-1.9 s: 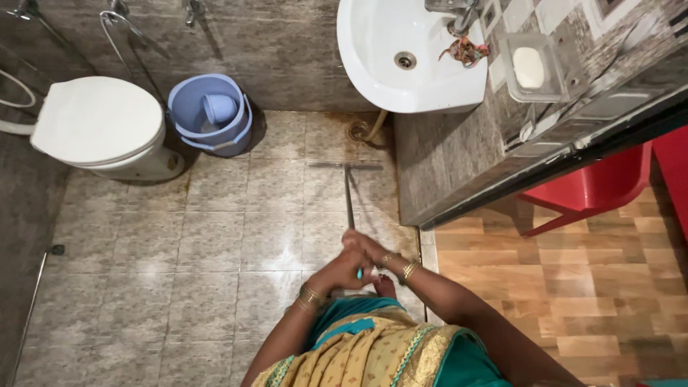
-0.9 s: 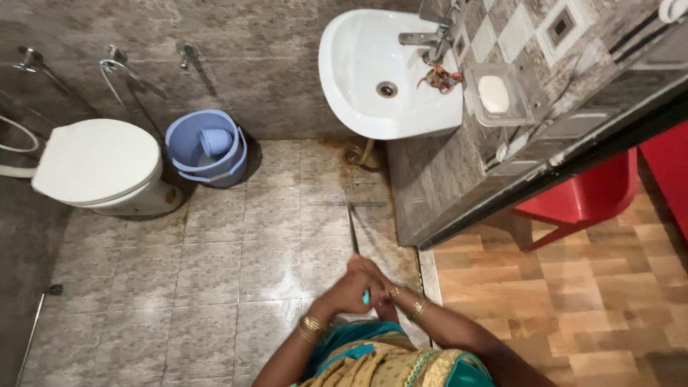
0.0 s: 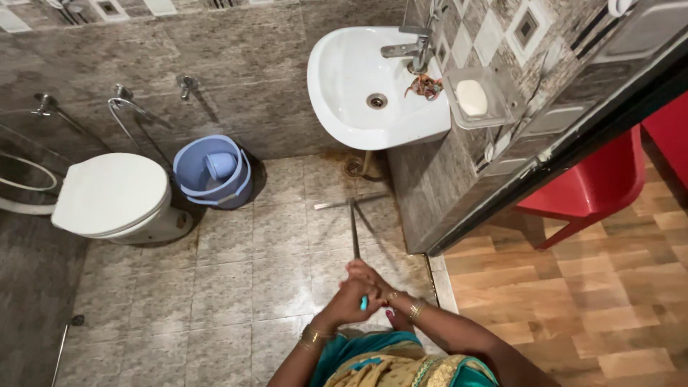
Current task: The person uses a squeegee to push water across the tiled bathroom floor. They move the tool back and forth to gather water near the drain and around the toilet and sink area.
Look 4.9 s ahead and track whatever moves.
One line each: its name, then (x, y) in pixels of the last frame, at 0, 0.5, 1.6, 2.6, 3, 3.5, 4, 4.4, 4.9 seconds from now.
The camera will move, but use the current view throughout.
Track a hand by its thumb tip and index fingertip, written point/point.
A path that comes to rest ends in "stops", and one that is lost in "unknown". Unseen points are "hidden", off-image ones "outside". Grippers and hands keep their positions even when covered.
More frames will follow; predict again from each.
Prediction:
long-handled floor squeegee: (354, 228) (356, 219) (346, 249) (329, 255) (316, 231) (329, 259) (333, 275) (322, 242) (317, 239)
left hand: (384, 302)/(369, 305) (369, 263)/(368, 267) (389, 316)/(386, 314) (375, 329)/(369, 329) (369, 303)/(359, 304) (374, 331)/(368, 332) (378, 355)/(368, 357) (371, 310)/(363, 312) (369, 312)/(361, 313)
right hand: (351, 287)/(345, 271) (341, 266)/(338, 259) (357, 308)/(348, 292) (348, 323)/(336, 304) (338, 295)/(326, 277) (345, 320)/(337, 303) (347, 338)/(341, 321) (338, 302)/(327, 286) (329, 296)/(323, 282)

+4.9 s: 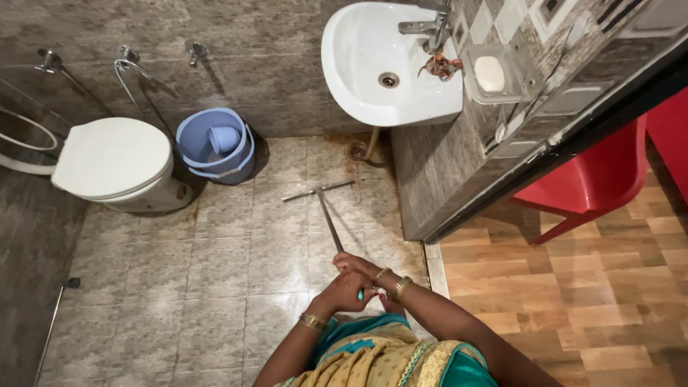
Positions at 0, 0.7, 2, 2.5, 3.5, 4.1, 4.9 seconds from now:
long-handled floor squeegee: (329, 219) (325, 218) (314, 230) (310, 239) (315, 270) (311, 268) (318, 256)
left hand: (377, 294)/(369, 295) (375, 292)/(366, 292) (375, 301)/(370, 301) (371, 306)/(363, 309) (377, 349)/(372, 347) (377, 341)/(374, 338) (379, 283)/(368, 285)
right hand: (337, 277)/(331, 263) (334, 270)/(331, 267) (335, 281)/(338, 278) (337, 296)/(338, 285) (340, 322)/(345, 319) (336, 316)/(338, 312) (363, 312)/(355, 302)

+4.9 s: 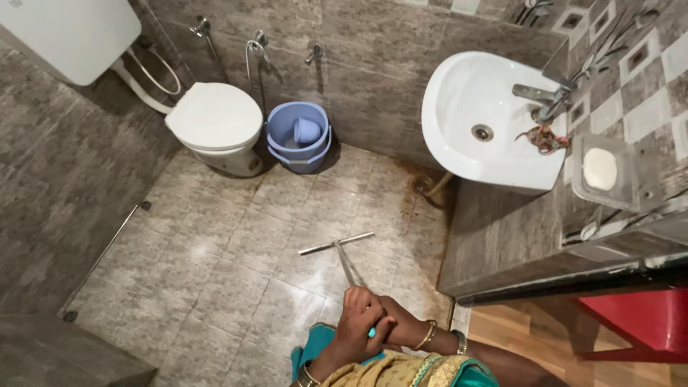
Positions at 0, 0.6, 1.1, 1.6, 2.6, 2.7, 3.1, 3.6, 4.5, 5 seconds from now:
long-handled floor squeegee: (345, 264) (357, 252) (385, 273) (368, 286) (305, 290) (304, 294) (313, 316) (329, 365) outside outside
left hand: (395, 317)/(384, 314) (422, 327)/(409, 294) (459, 344)/(442, 307) (435, 327)/(431, 311) (377, 305)/(371, 297) (371, 306)/(366, 300) (380, 338)/(373, 328) outside/(390, 379) outside outside
right hand: (367, 335)/(362, 322) (380, 331)/(372, 311) (407, 338)/(396, 319) (402, 342)/(389, 326) (362, 328)/(347, 317) (358, 328)/(344, 315) (368, 354)/(353, 341) outside/(368, 380) outside outside

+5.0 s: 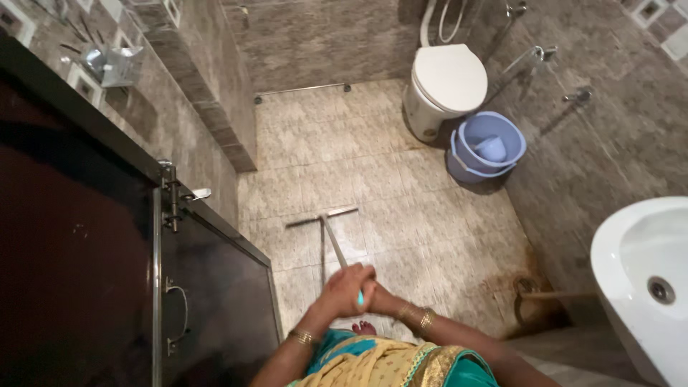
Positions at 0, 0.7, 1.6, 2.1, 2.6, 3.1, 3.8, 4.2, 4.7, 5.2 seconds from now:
long-handled floor squeegee: (333, 241) (315, 234) (297, 231) (286, 224) (300, 244) (323, 261) (323, 248) (321, 245) (309, 224) (313, 226)
left hand: (372, 289)/(371, 277) (363, 266)/(355, 257) (346, 267)/(341, 259) (333, 261)/(328, 253) (355, 284)/(349, 274) (378, 307)/(369, 292) (373, 286)/(365, 273) (370, 290)/(364, 278) (351, 264)/(346, 255) (357, 260)/(350, 251)
right hand: (348, 304)/(341, 288) (332, 285)/(324, 262) (324, 291)/(315, 272) (307, 283)/(300, 264) (331, 307)/(318, 288) (355, 322)/(341, 294) (345, 304)/(336, 273) (341, 307)/(330, 282) (325, 285)/(317, 262) (326, 276)/(321, 257)

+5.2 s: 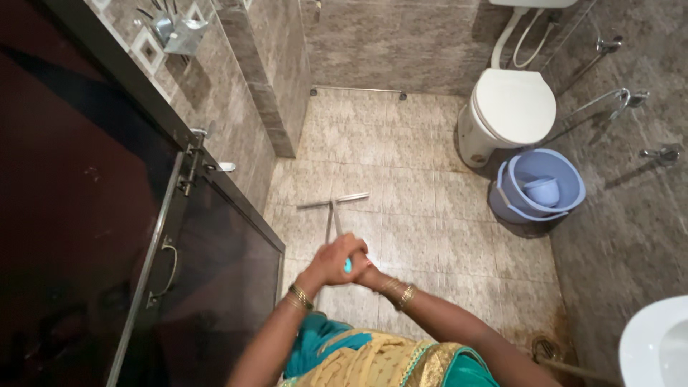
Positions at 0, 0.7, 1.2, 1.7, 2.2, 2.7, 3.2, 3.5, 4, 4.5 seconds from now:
long-handled floor squeegee: (337, 219) (346, 204) (362, 238) (372, 250) (372, 232) (379, 212) (390, 224) (390, 235) (401, 214) (400, 233)
left hand: (368, 264)/(364, 253) (365, 249)/(366, 240) (369, 273)/(382, 266) (383, 318)/(395, 304) (376, 279)/(389, 270) (382, 258)/(393, 246) (383, 269)/(396, 262) (386, 285)/(398, 278) (387, 254)/(401, 244) (384, 281)/(395, 277)
right hand: (335, 271)/(336, 251) (337, 259)/(338, 242) (351, 284)/(345, 268) (362, 318)/(355, 299) (354, 284)/(350, 268) (361, 256)/(358, 247) (360, 267)/(362, 252) (363, 277)/(364, 263) (371, 252)/(374, 241) (369, 270)/(372, 259)

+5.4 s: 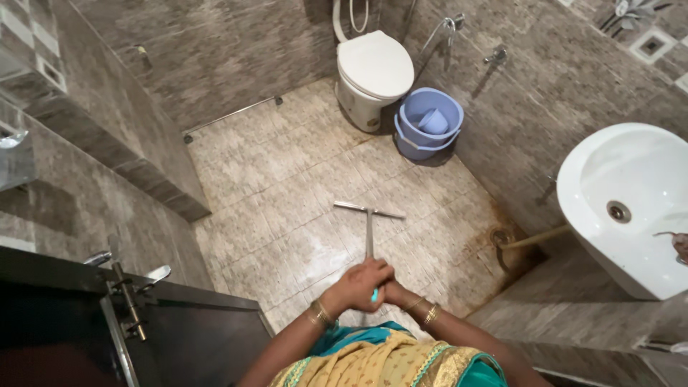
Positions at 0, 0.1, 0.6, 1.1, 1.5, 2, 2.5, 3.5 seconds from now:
long-handled floor squeegee: (370, 234) (370, 248) (375, 229) (386, 222) (388, 260) (394, 254) (398, 235) (400, 248)
left hand: (382, 290)/(389, 279) (390, 312)/(397, 298) (382, 283)/(390, 272) (394, 276)/(402, 266) (394, 316)/(406, 305) (397, 315)/(411, 299) (400, 296)/(416, 280) (417, 304)/(423, 295)
right hand: (358, 283)/(353, 268) (364, 279)/(360, 269) (360, 278)/(359, 261) (369, 272)/(365, 257) (367, 300)/(365, 282) (373, 296)/(370, 276) stops

